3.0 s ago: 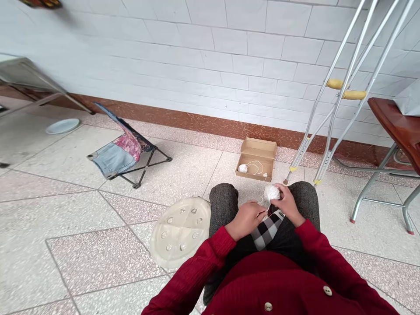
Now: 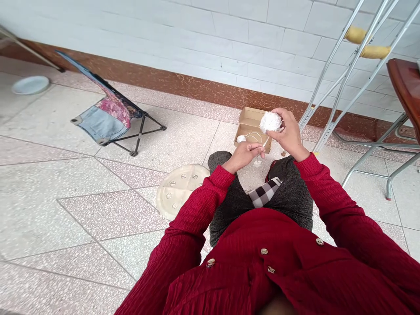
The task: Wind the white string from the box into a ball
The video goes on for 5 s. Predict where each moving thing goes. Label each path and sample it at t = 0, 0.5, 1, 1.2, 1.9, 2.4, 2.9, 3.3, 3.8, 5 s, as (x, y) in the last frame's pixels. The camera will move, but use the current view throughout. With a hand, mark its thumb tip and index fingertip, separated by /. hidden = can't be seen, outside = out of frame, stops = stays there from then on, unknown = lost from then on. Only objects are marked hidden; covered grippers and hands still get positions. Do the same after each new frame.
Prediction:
white string ball: (270, 123) (269, 152) (266, 153) (266, 153) (270, 150) (278, 132) (270, 132) (267, 147) (275, 148) (268, 165)
left hand: (265, 148)/(264, 157) (268, 144)/(266, 148) (264, 141)/(261, 148) (264, 141)/(262, 148) (267, 153)/(269, 156) (263, 158)/(264, 157) (269, 153)/(271, 154) (262, 164)/(261, 169) (266, 165)/(264, 174) (263, 162)/(261, 167)
right hand: (267, 131)/(270, 113) (273, 154)/(267, 143) (272, 157)/(265, 146) (273, 157)/(266, 146) (272, 153)/(272, 138) (282, 136)/(279, 121) (270, 137)/(271, 120) (266, 154)/(264, 139) (277, 153)/(278, 141) (269, 171)/(266, 161)

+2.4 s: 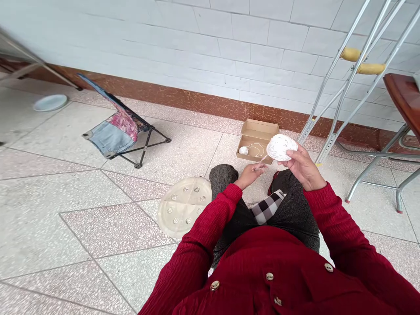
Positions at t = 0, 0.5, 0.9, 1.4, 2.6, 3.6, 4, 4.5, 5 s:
white string ball: (282, 147) (274, 148) (271, 161) (279, 162) (272, 179) (272, 186) (279, 170) (278, 162) (276, 172)
left hand: (267, 171)/(268, 169) (273, 167)/(275, 167) (266, 178)/(265, 184) (270, 179)/(268, 188) (267, 176)/(266, 181) (269, 175)/(268, 177) (261, 160)/(262, 161) (272, 181)/(267, 190) (270, 176)/(267, 183)
right hand: (286, 151)/(283, 136) (274, 153)/(274, 135) (270, 168)/(268, 152) (281, 167)/(282, 155) (273, 184)/(270, 174) (278, 186)/(270, 178) (287, 173)/(276, 160) (277, 170)/(279, 156) (281, 179)/(279, 162)

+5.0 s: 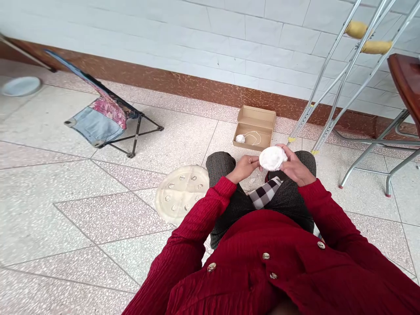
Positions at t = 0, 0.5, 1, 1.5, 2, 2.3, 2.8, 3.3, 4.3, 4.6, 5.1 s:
white string ball: (272, 158) (283, 144) (273, 165) (265, 175) (275, 149) (264, 178) (274, 152) (266, 175) (263, 169) (266, 172) (272, 154)
left hand: (266, 162)/(263, 170) (266, 175)/(265, 179) (265, 161)/(264, 168) (263, 163)/(261, 169) (270, 175)/(265, 185) (263, 166)/(259, 171) (269, 175)/(263, 184) (260, 159)/(257, 167) (262, 161)/(257, 169) (260, 157)/(258, 163) (265, 166)/(260, 175)
right hand: (278, 165)/(275, 148) (280, 152)/(288, 141) (278, 170)/(275, 154) (271, 179)/(267, 168) (273, 156)/(281, 146) (268, 181)/(265, 172) (272, 158)/(279, 150) (273, 178)/(267, 167) (265, 174)/(261, 161) (273, 179)/(268, 159) (271, 161)/(276, 149)

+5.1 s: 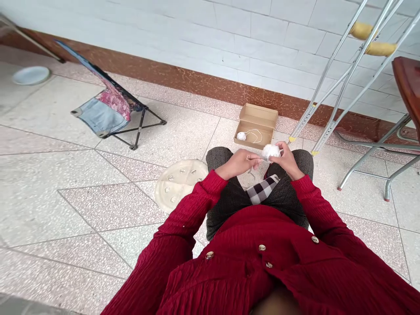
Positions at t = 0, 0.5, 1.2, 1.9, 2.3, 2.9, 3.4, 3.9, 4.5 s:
white string ball: (271, 152) (269, 155) (274, 150) (268, 165) (283, 139) (267, 168) (270, 157) (270, 162) (261, 156)
left hand: (263, 163)/(257, 172) (263, 165)/(256, 174) (265, 174)/(259, 183) (262, 160)/(261, 167) (264, 172)/(258, 182) (261, 151)/(257, 157) (263, 164)/(258, 172) (261, 156)/(259, 162) (261, 166)/(260, 175)
right hand: (270, 158)/(275, 147) (269, 158)/(272, 151) (274, 158)/(279, 144) (274, 170)/(271, 153) (286, 143)/(289, 136) (272, 174)/(267, 157) (270, 161)/(271, 148) (276, 168)/(267, 151) (263, 162)/(265, 145)

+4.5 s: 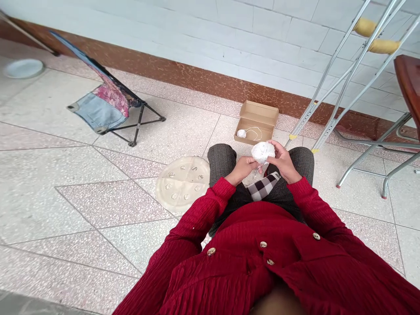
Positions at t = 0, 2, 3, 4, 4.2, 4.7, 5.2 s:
white string ball: (263, 152) (265, 136) stops
small white string bundle: hidden (267, 146) (263, 135) (265, 142) (266, 143) (272, 140) (261, 151)
left hand: (263, 163)/(261, 171) (268, 144)/(268, 147) (254, 128)/(260, 132) (264, 137)/(263, 144) (267, 132)/(265, 141) (257, 155)/(256, 164) (259, 135)/(256, 143)
right hand: (265, 158)/(267, 142) (265, 126)/(262, 128) (270, 138)/(267, 147) (268, 147)/(260, 145) (265, 151)/(257, 148) (270, 140)/(267, 133) (261, 159)/(253, 149)

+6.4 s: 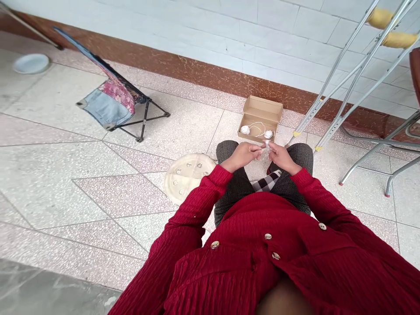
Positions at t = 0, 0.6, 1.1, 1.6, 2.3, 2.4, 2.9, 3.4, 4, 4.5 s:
small white string bundle: (267, 144) (271, 138) (269, 153) (263, 169) (272, 156) (280, 144) (280, 149) (271, 153) (269, 155) (273, 151)
left hand: (263, 152)/(259, 160) (268, 151)/(263, 159) (266, 151)/(263, 158) (261, 153)/(258, 161) (267, 159)/(263, 169) (271, 166)/(265, 176) (267, 163)/(262, 172) (266, 157)/(262, 167) (263, 156)/(259, 166) (262, 161)/(257, 170)
right hand: (268, 153)/(260, 142) (267, 156)/(265, 130) (270, 173)/(260, 152) (269, 188)/(255, 173) (278, 178)/(262, 154) (279, 165)/(272, 137) (281, 174)/(269, 145) (274, 179)/(261, 153) (272, 180)/(258, 157) (269, 166)/(266, 154)

